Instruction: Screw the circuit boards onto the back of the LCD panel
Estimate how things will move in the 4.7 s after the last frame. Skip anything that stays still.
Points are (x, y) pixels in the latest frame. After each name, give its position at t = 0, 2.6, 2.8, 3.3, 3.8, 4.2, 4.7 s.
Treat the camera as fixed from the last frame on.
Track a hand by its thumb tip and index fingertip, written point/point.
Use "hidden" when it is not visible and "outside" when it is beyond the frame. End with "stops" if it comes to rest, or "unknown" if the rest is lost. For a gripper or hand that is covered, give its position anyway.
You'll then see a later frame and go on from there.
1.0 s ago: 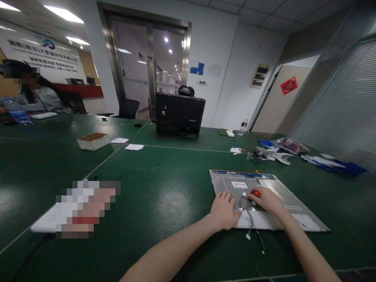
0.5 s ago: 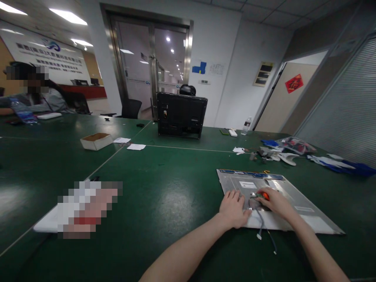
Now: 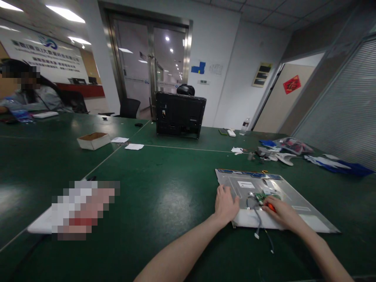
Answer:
silver LCD panel: (276, 199) (301, 208) (282, 211) (224, 225) (194, 228) (176, 222) (172, 217)
orange and black screwdriver: (271, 207) (262, 220) (239, 228) (189, 270) (220, 266) (222, 229) (201, 224)
left hand: (237, 198)/(231, 189) (232, 223)/(232, 219) (225, 206)/(225, 202) (200, 194)/(200, 188) (177, 197)/(179, 185) (165, 194)/(170, 183) (161, 191)/(166, 182)
right hand: (264, 207)/(264, 209) (260, 217)/(262, 220) (235, 221)/(240, 222) outside/(161, 231) outside/(164, 260) (215, 229)/(210, 222) (198, 223)/(194, 224)

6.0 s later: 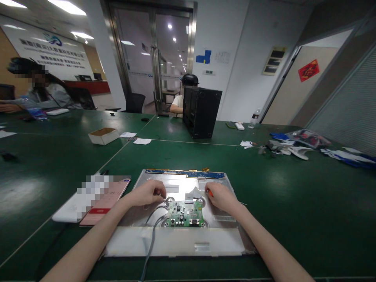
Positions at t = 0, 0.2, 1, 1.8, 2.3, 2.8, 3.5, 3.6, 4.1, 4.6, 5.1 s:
green circuit board with cables: (185, 214) (185, 214) (185, 214) (185, 214) (185, 214) (185, 214) (185, 214) (185, 214) (184, 213) (183, 213) (184, 193)
orange and black screwdriver: (211, 193) (211, 194) (224, 183) (214, 191) (214, 191) (214, 191) (176, 188) (183, 187) (223, 208) (222, 205) (207, 195)
left hand: (165, 199)/(164, 198) (165, 201)/(166, 199) (162, 183)/(165, 183) (163, 214)/(165, 213) (164, 215)/(167, 215) (170, 192)/(170, 193) (169, 191)/(169, 190) (169, 191)/(169, 189) (167, 209)/(174, 198) (168, 210)/(173, 202) (170, 203)/(170, 204)
right hand: (209, 193)/(206, 192) (210, 193)/(207, 193) (218, 184)/(215, 182) (210, 192)/(208, 194) (209, 192)/(206, 192) (209, 190)/(207, 192) (173, 192)/(171, 190) (178, 192)/(176, 187) (208, 217)/(196, 209) (203, 220)/(194, 213) (200, 195)/(198, 197)

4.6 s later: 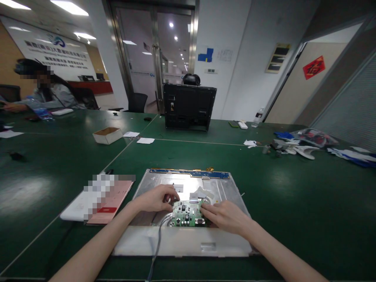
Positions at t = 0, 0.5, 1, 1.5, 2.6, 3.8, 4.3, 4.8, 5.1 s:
green circuit board with cables: (189, 213) (190, 194) (190, 194) (190, 214) (200, 208) stops
orange and black screwdriver: (229, 206) (213, 195) (215, 197) (231, 212) (238, 215) (216, 186) (213, 185) stops
left hand: (174, 210)/(179, 202) (176, 203)/(176, 204) (175, 201)/(174, 206) (174, 208)/(178, 202) (181, 188)/(173, 194) (183, 190)/(187, 183) (182, 185)/(185, 185) (179, 184)/(181, 185) (188, 195)/(187, 195)
right hand: (210, 220)/(200, 213) (207, 195)/(205, 198) (206, 196)/(203, 199) (214, 218)/(204, 215) (233, 197)/(221, 194) (219, 172)/(216, 175) stops

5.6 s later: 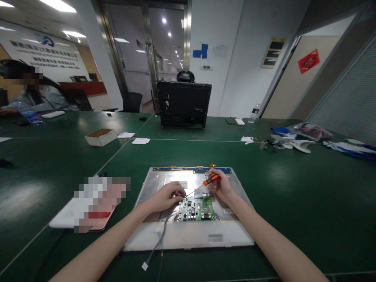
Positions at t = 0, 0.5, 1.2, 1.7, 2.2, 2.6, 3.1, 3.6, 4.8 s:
orange and black screwdriver: (207, 182) (207, 182) (207, 182) (205, 179) (205, 179) (204, 172) (182, 165) (186, 170) (185, 172)
right hand: (213, 171)/(212, 176) (212, 171)/(211, 176) (212, 171)/(211, 175) (213, 168)/(211, 174) (213, 169)/(211, 175) (212, 169)/(210, 169) (177, 171)/(178, 161) (184, 177)/(182, 165) (184, 179)/(181, 170)

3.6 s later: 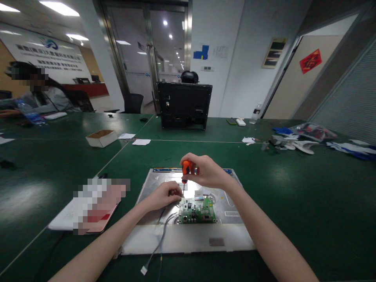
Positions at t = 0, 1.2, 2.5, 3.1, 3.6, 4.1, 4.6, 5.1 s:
orange and black screwdriver: (186, 172) (185, 174) (183, 178) stops
right hand: (184, 179)/(182, 167) (184, 182)/(181, 171) (182, 183)/(179, 177) (183, 181)/(178, 175) (182, 181)/(179, 175) (184, 183)/(178, 176) (181, 183)/(180, 177) (180, 183)/(184, 178)

